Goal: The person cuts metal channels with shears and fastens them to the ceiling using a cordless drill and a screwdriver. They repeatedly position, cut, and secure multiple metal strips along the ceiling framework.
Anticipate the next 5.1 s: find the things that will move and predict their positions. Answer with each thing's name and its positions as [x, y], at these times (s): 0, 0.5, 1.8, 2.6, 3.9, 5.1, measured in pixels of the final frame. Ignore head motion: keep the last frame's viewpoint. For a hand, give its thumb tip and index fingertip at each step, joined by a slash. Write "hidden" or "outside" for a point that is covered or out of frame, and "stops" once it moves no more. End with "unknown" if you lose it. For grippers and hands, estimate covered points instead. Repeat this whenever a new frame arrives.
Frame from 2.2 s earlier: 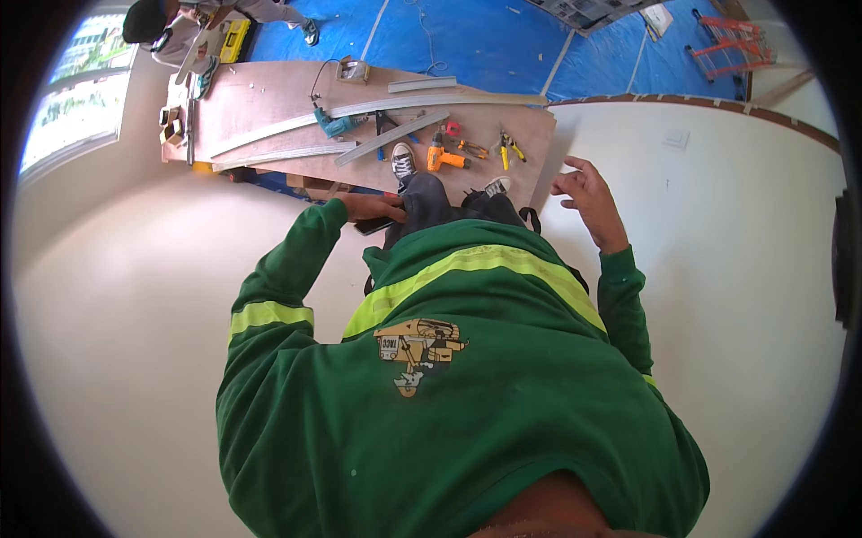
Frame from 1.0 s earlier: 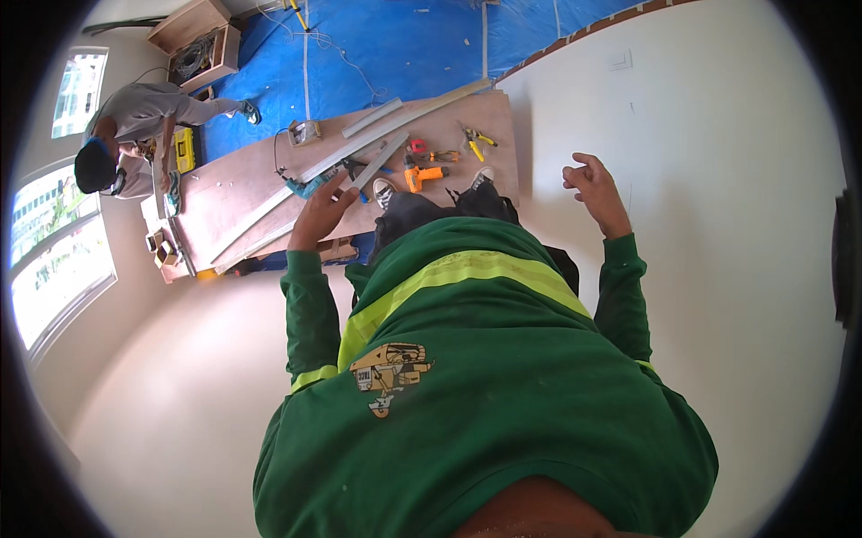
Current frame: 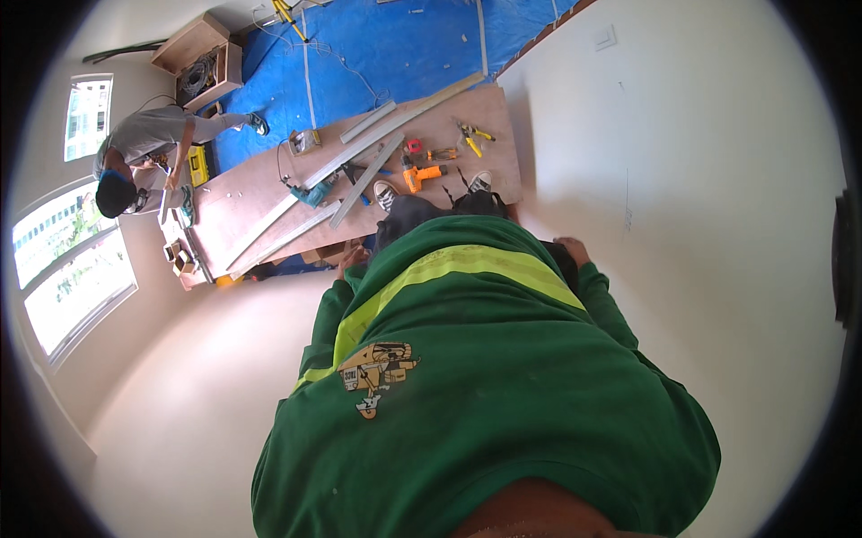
orange cordless drill: [418, 175] [418, 175] [413, 174] [421, 188] [628, 351] [637, 378]
short grey metal channel: [366, 178] [366, 178] [372, 163] [384, 162] hidden hidden
left hand: [356, 242]/[361, 242] [261, 184]/[261, 162] [368, 193]/[356, 180] [366, 202]/[361, 186] unknown
right hand: [551, 244]/[551, 242] [575, 193]/[576, 187] [424, 188]/[420, 176] [437, 201]/[434, 185] [595, 304]/[617, 297] [598, 320]/[636, 313]

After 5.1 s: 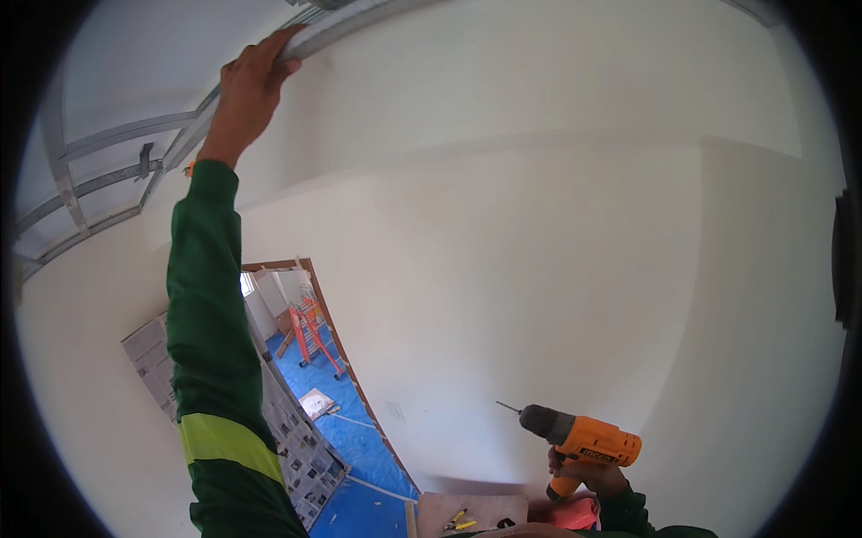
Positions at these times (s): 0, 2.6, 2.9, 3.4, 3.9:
orange cordless drill: [586, 441] [626, 337] [653, 331] [716, 369] [710, 387]
left hand: [289, 62]/[296, 29] outside outside outside outside
right hand: [559, 472]/[557, 446] [609, 348]/[587, 333] [604, 347]/[612, 307] [660, 382]/[678, 328] [651, 391]/[680, 332]

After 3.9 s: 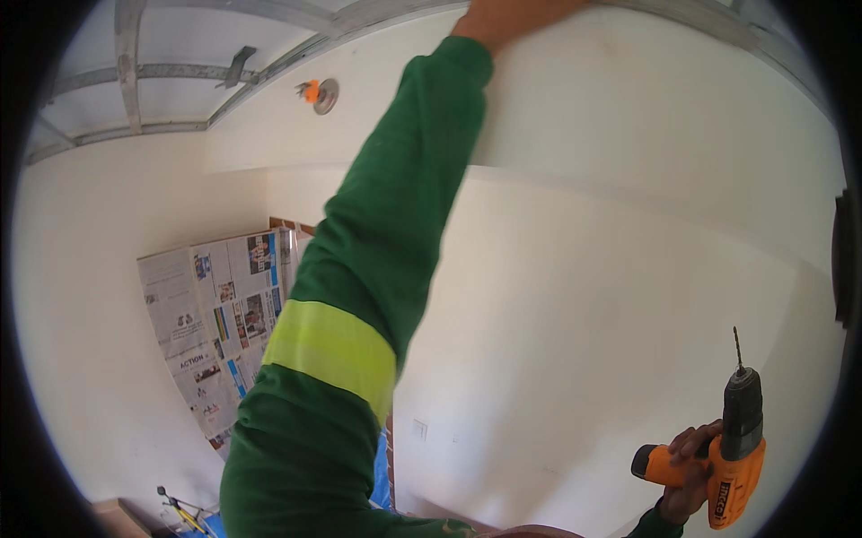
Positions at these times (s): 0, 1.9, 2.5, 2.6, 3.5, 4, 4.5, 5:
orange cordless drill: [725, 464] [546, 489] [479, 537] outside outside stops
yellow-handled metal shears: outside outside outside outside outside outside outside [400, 537]
right hand: [690, 456]/[720, 415] [547, 512]/[541, 507] outside/[488, 534] outside outside outside outside outside

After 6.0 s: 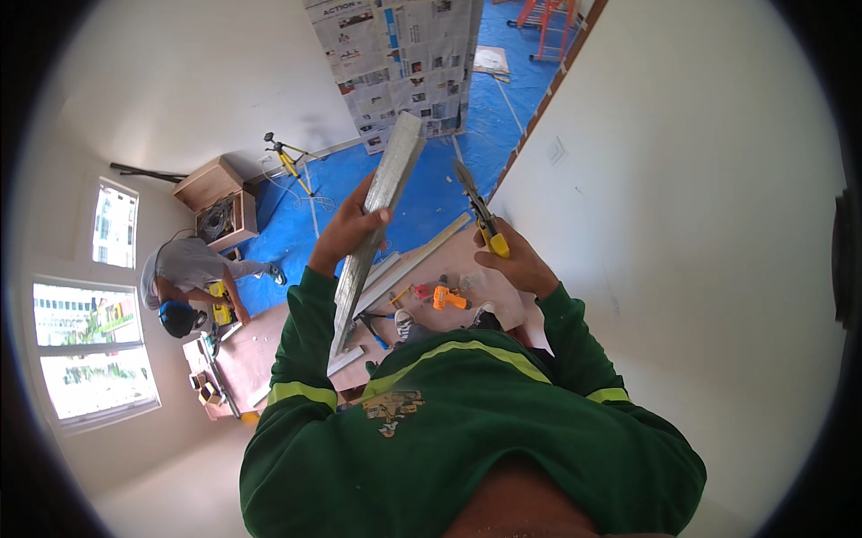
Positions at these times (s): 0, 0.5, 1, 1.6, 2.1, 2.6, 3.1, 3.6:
short grey metal channel: [370, 231] [417, 246] [418, 252] [318, 198] [348, 239] [353, 204] [337, 187] [414, 237]
yellow-handled metal shears: [486, 222] [523, 236] [537, 242] [520, 226] [489, 213] [517, 200] [519, 189] [520, 167]
left hand: [390, 203]/[393, 183] [443, 224]/[451, 200] [444, 241]/[449, 192] [217, 153]/[220, 155] [217, 205]/[240, 183] [313, 181]/[331, 162] [294, 205]/[323, 164] [389, 254]/[431, 244]
right hand: [478, 258]/[478, 230] [508, 270]/[518, 231] [520, 279]/[534, 241] [501, 243]/[497, 245] [466, 256]/[463, 237] [490, 228]/[488, 216] [492, 190]/[479, 180] [467, 181]/[475, 166]

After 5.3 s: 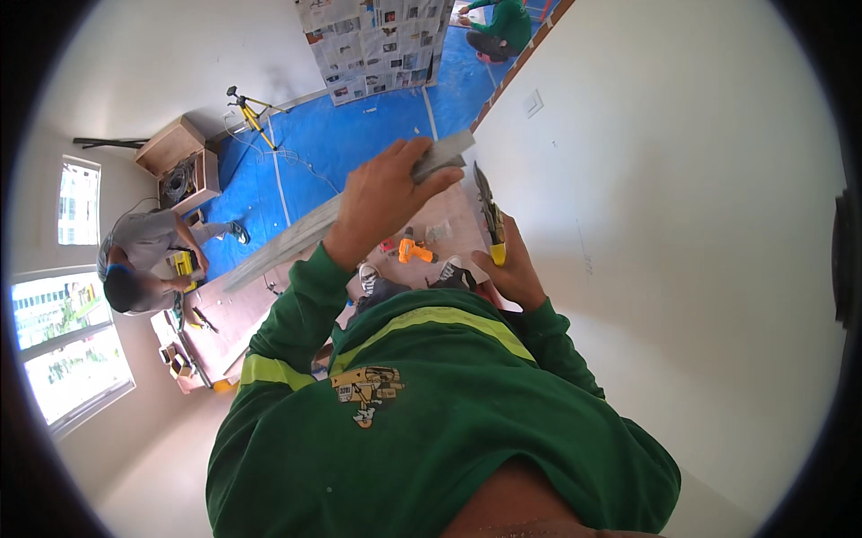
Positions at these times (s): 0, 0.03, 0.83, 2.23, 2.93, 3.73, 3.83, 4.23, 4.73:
short grey metal channel: [339, 210] [336, 207] [293, 176] [327, 195] [340, 216] [334, 227] [336, 220] [327, 228] [307, 174]
yellow-handled metal shears: [493, 226] [495, 226] [500, 214] [479, 214] [478, 226] [485, 236] [486, 232] [486, 234] [497, 245]
left hand: [456, 175]/[427, 141] [453, 174]/[426, 136] [409, 190]/[413, 140] [454, 155]/[418, 124] [457, 172]/[431, 149] [463, 187]/[441, 174] [462, 177]/[437, 166] [459, 187]/[455, 168] [418, 193]/[405, 151]
right hand: [476, 254]/[488, 212] [477, 255]/[490, 214] [480, 249]/[493, 210] [465, 246]/[480, 198] [463, 257]/[486, 206] [475, 263]/[489, 248] [476, 262]/[489, 244] [476, 264]/[487, 250] [485, 283]/[487, 270]

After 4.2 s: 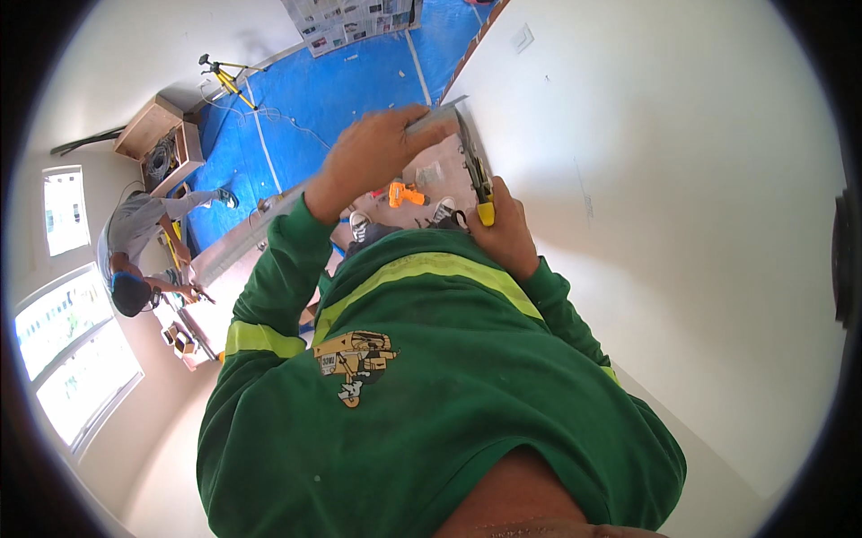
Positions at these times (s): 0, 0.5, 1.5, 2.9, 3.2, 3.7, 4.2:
short grey metal channel: [310, 190] [284, 136] [363, 158] [330, 72] [349, 66] [403, 72] [431, 68]
yellow-handled metal shears: [480, 182] [491, 192] [483, 184] [501, 235] [539, 139] [494, 132] [471, 135]
left hand: [449, 135]/[443, 114] [405, 143]/[388, 100] [446, 141]/[434, 122] [376, 150]/[422, 133] [403, 137]/[450, 140] [422, 114]/[480, 96] [403, 168]/[423, 179]
right hand: [471, 213]/[481, 198] [481, 232]/[482, 218] [476, 231]/[475, 204] [509, 278]/[506, 269] [499, 182]/[499, 161] [476, 168]/[452, 145] [444, 168]/[440, 160]

